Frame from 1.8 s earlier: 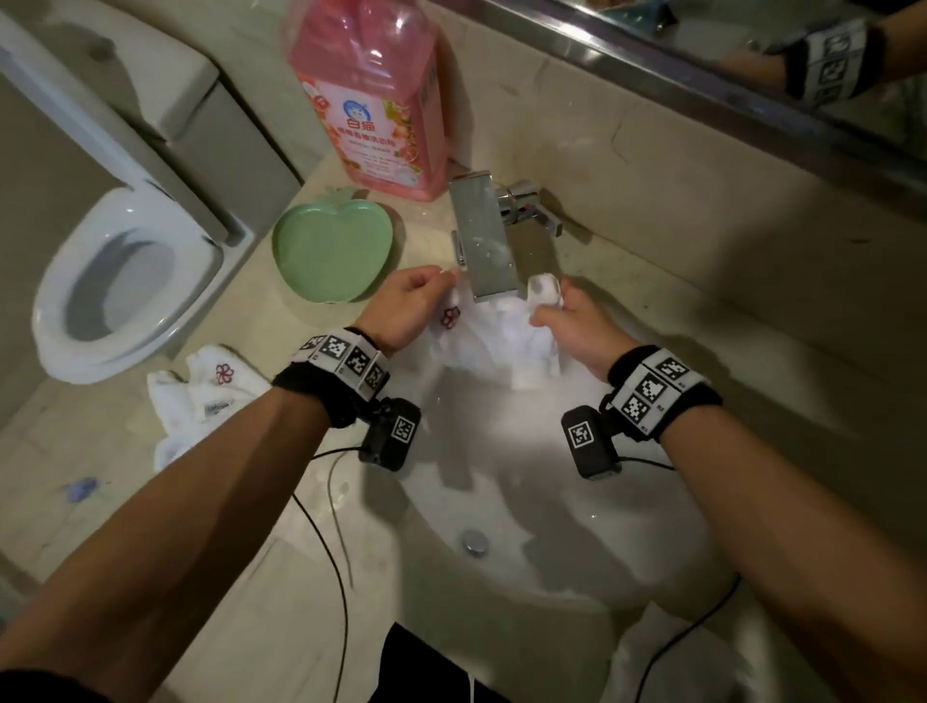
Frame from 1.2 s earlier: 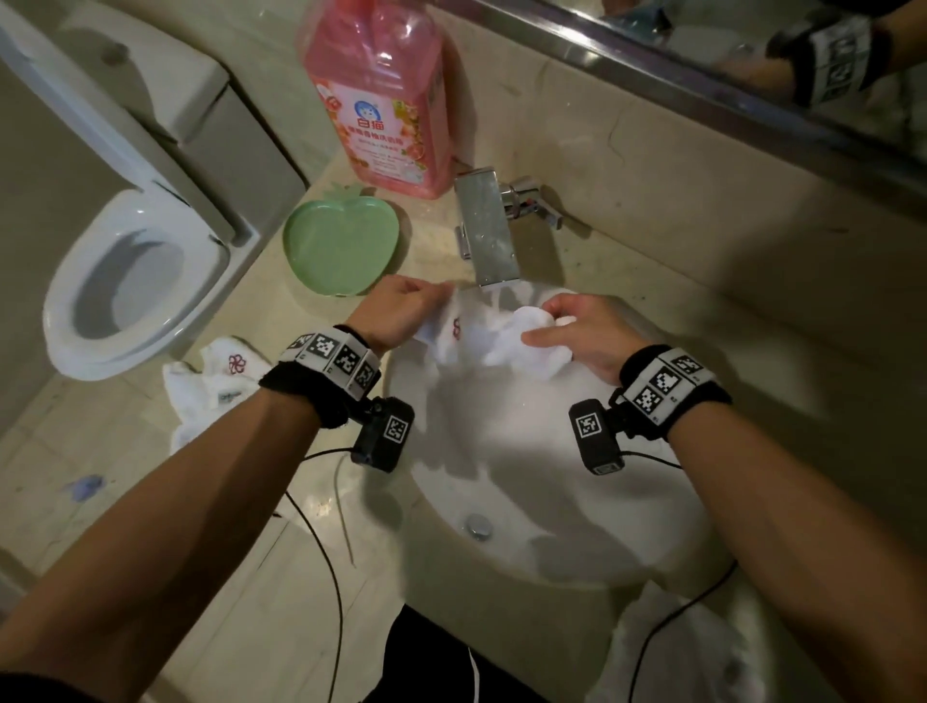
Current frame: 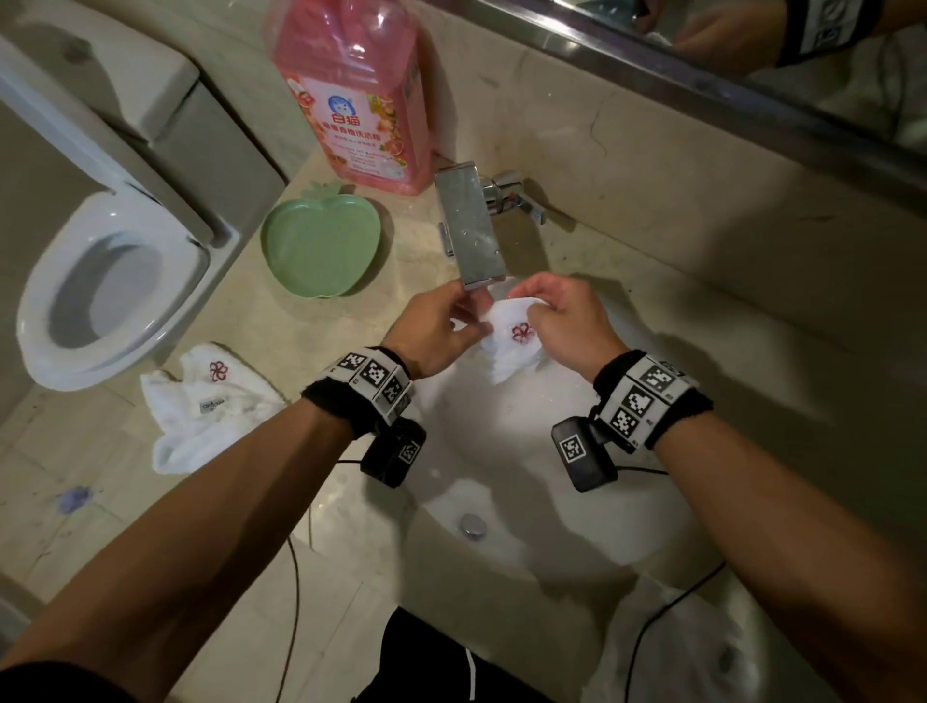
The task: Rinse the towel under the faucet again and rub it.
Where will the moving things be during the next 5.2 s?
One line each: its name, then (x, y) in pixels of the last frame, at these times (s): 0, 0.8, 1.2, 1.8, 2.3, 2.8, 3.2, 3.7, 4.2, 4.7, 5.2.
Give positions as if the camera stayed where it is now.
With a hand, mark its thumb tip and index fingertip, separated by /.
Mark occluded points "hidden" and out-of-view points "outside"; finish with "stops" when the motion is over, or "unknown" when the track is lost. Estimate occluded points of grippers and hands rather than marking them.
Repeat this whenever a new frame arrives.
white towel with red flower emblem: (511, 336) (504, 342) (509, 337) (499, 319) (501, 325) (504, 337) (526, 311) (444, 312) (501, 309) (487, 323) (501, 321)
left hand: (488, 327)/(483, 305) (466, 348)/(456, 329) (438, 337)/(444, 324) (462, 294)/(446, 308) (466, 293)/(453, 307) (459, 310)/(454, 329) (482, 279)/(494, 273) (404, 263)/(417, 274) (490, 321)/(498, 300) (468, 295)/(455, 311) (448, 303)/(444, 294)
right hand: (537, 312)/(511, 302) (542, 307)/(516, 302) (541, 304)/(512, 300) (552, 293)/(529, 279) (569, 294)/(545, 295) (570, 287)/(555, 301) (581, 285)/(564, 278) (467, 302)/(459, 289) (489, 309)/(491, 304) (503, 289)/(516, 298) (531, 302)/(539, 279)

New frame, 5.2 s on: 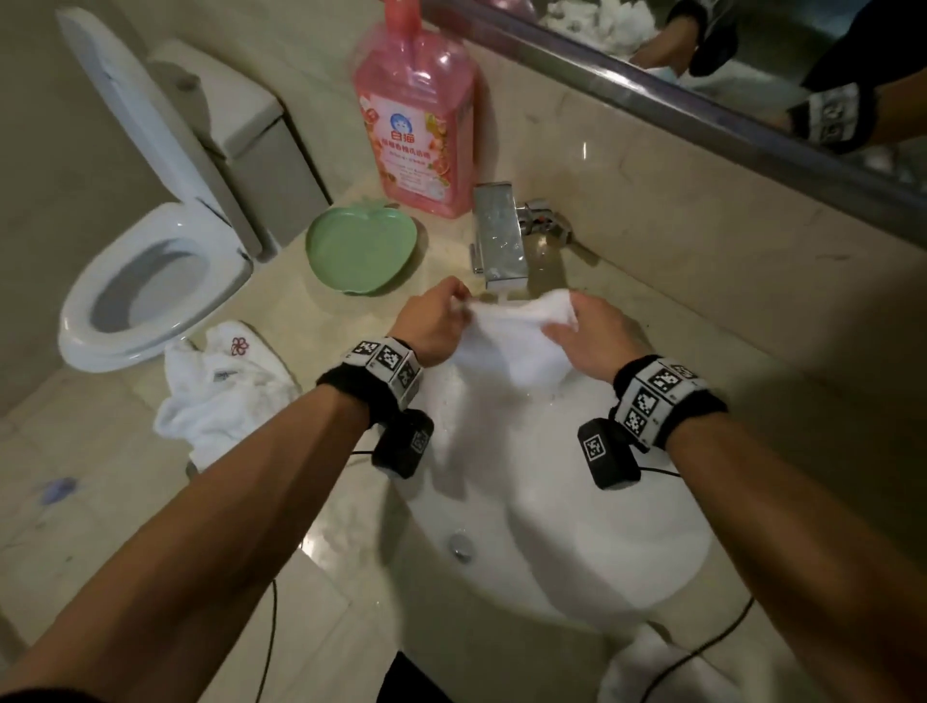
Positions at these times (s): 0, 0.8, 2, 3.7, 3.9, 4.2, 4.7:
left hand: (468, 307)/(466, 300) (495, 313)/(487, 308) (487, 296)/(479, 315) unknown
right hand: (548, 317)/(558, 300) (544, 312)/(556, 302) (542, 318)/(557, 331) (504, 350)/(509, 329) (519, 350)/(520, 335) (517, 348)/(517, 325) (509, 343)/(512, 301)

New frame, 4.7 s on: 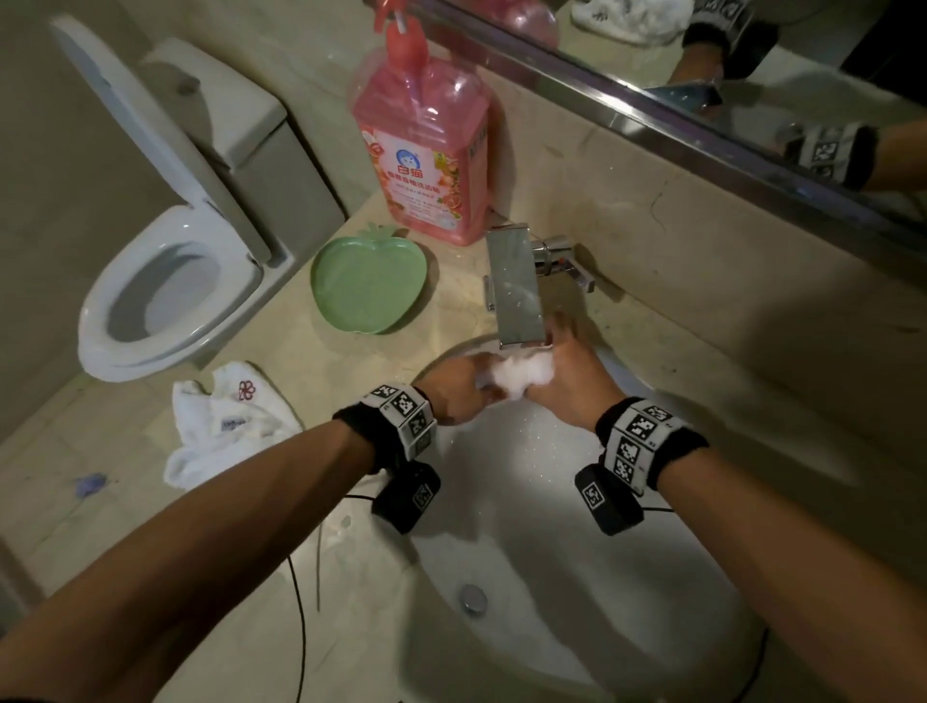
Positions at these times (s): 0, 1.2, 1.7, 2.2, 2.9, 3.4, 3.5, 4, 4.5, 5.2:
white towel with red flower emblem: (519, 373) (499, 372) (485, 384) (526, 374) (540, 378) (526, 374) (528, 376) (519, 368) (503, 365) (517, 381)
left hand: (513, 390)/(513, 363) (486, 364)/(469, 360) (464, 356)/(441, 357) (509, 371)/(512, 350) (514, 372)/(525, 355) (526, 359)/(520, 362) (525, 362)/(524, 364) (536, 387)/(531, 356) (496, 376)/(482, 359) (495, 342)/(468, 344)
right hand: (524, 390)/(528, 343) (510, 387)/(526, 378) (498, 359)/(511, 362) (531, 366)/(531, 334) (529, 411)/(545, 362) (528, 377)/(529, 384) (533, 386)/(530, 386) (531, 386)/(516, 370) (499, 382)/(504, 361) (533, 393)/(552, 348)

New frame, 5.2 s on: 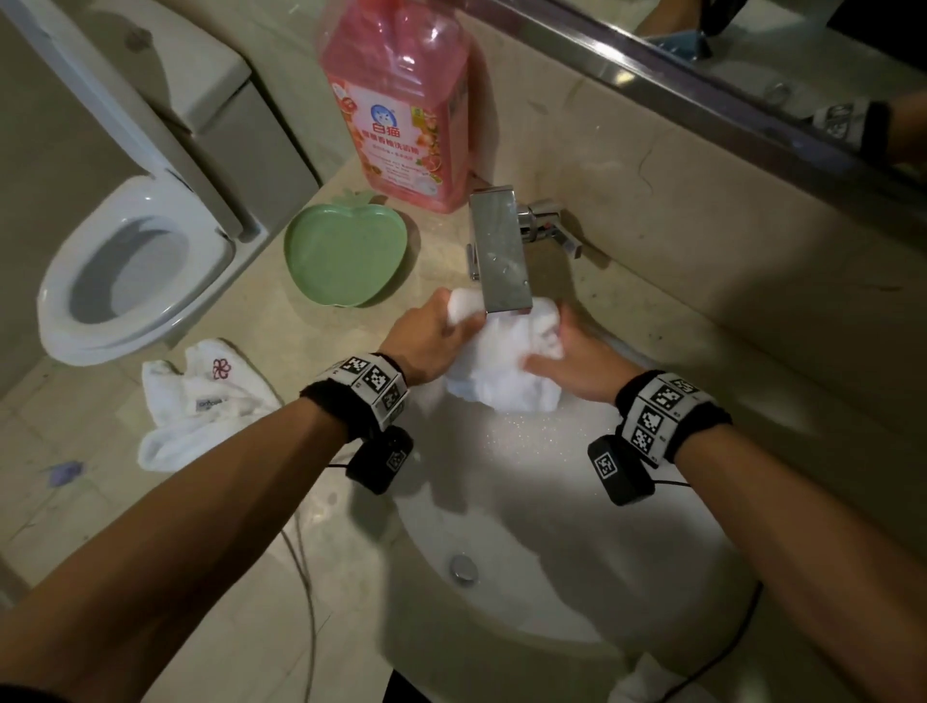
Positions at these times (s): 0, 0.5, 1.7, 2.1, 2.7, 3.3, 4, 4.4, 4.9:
white towel with red flower emblem: (504, 352) (495, 358) (513, 344) (519, 338) (517, 339) (473, 342) (507, 342) (509, 348) (465, 356)
left hand: (480, 312)/(453, 315) (447, 380)/(449, 355) (501, 362)/(506, 321) (512, 342)/(508, 328) (518, 346)/(512, 325) (466, 351)/(458, 313) (485, 361)/(456, 332) (476, 344)/(441, 336) (460, 332)/(455, 355)
right hand: (520, 363)/(539, 317) (544, 341)/(508, 345) (515, 364)/(515, 330) (500, 374)/(502, 351) (509, 350)/(514, 342) (479, 362)/(475, 341) (540, 296)/(535, 297) (578, 281)/(573, 289) (465, 344)/(460, 315)

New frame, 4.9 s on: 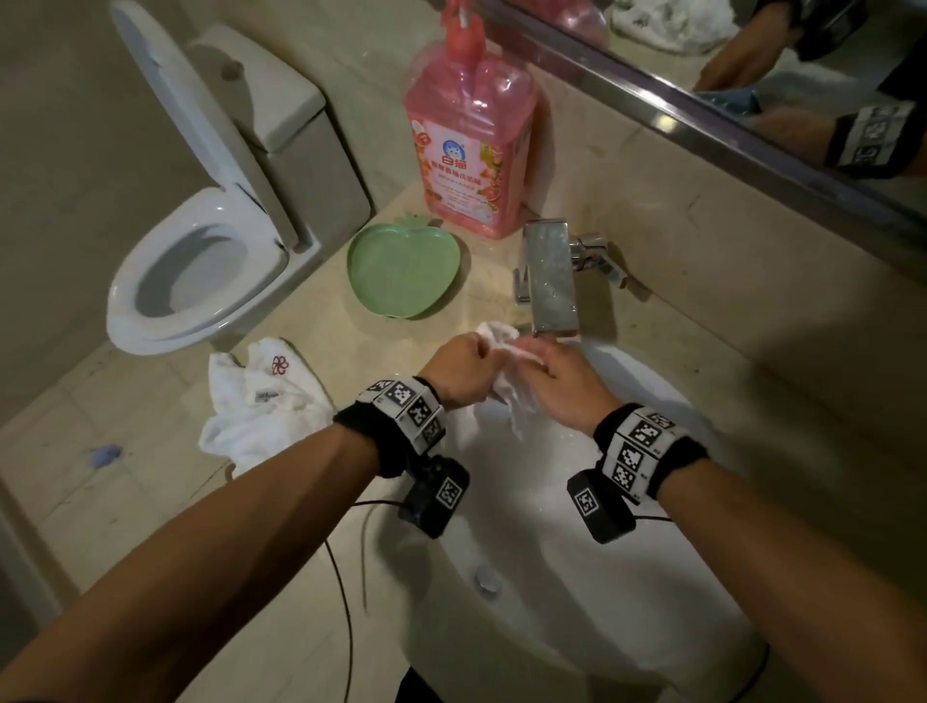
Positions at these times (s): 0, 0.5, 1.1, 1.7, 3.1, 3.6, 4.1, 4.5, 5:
white towel with red flower emblem: (507, 373) (558, 383) (537, 364) (551, 368) (528, 359) (542, 369) (552, 363) (523, 364) (504, 352)
left hand: (505, 349)/(497, 370) (548, 391)/(554, 339) (531, 344)/(526, 353) (539, 407)/(540, 373) (510, 368)/(522, 331) (538, 358)/(532, 333) (550, 372)/(547, 339) (514, 340)/(515, 341) (513, 349)/(489, 320)
right hand: (508, 361)/(504, 334) (584, 359)/(562, 361) (510, 388)/(524, 353) (567, 378)/(565, 354) (524, 370)/(524, 356) (532, 371)/(539, 335) (564, 354)/(571, 325) (544, 368)/(529, 334) (529, 345)/(524, 328)

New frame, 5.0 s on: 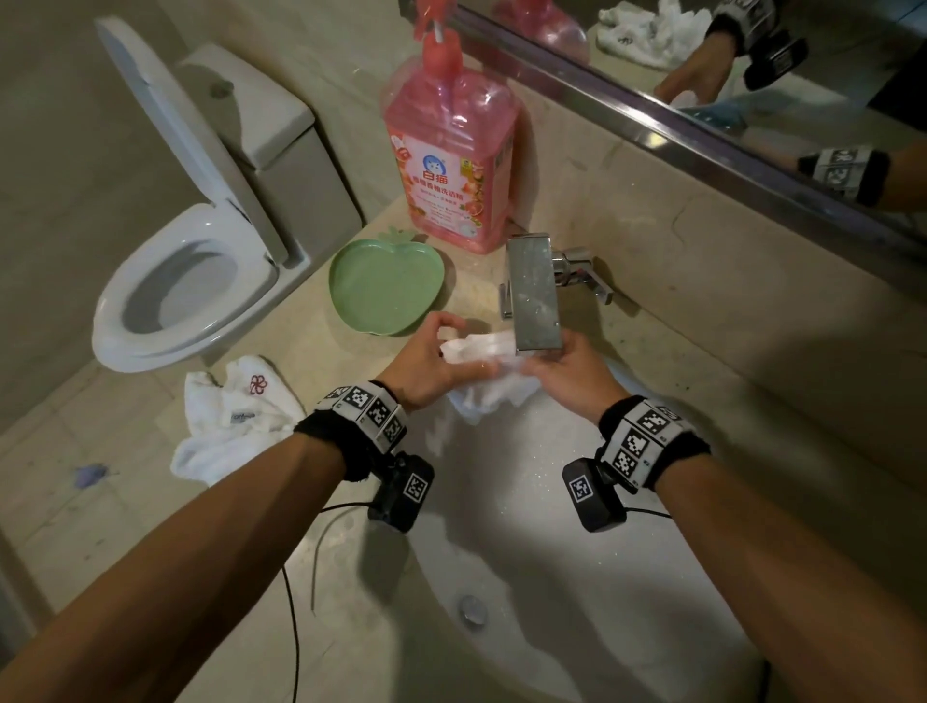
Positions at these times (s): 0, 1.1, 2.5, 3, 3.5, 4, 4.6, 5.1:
white towel with red flower emblem: (488, 370) (514, 385) (548, 385) (503, 364) (507, 398) (542, 391) (518, 409) (574, 391)
left hand: (496, 367)/(473, 337) (496, 405)/(491, 355) (533, 383)/(525, 367) (492, 382)/(491, 329) (505, 393)/(493, 369) (524, 362)/(526, 322) (511, 356)/(512, 379) (552, 362)/(553, 376)
right hand: (514, 362)/(509, 345) (515, 367)/(513, 343) (532, 403)/(539, 392) (503, 385)/(504, 372) (515, 386)/(497, 372) (550, 361)/(561, 351) (508, 393)/(507, 374) (620, 345)/(608, 356)

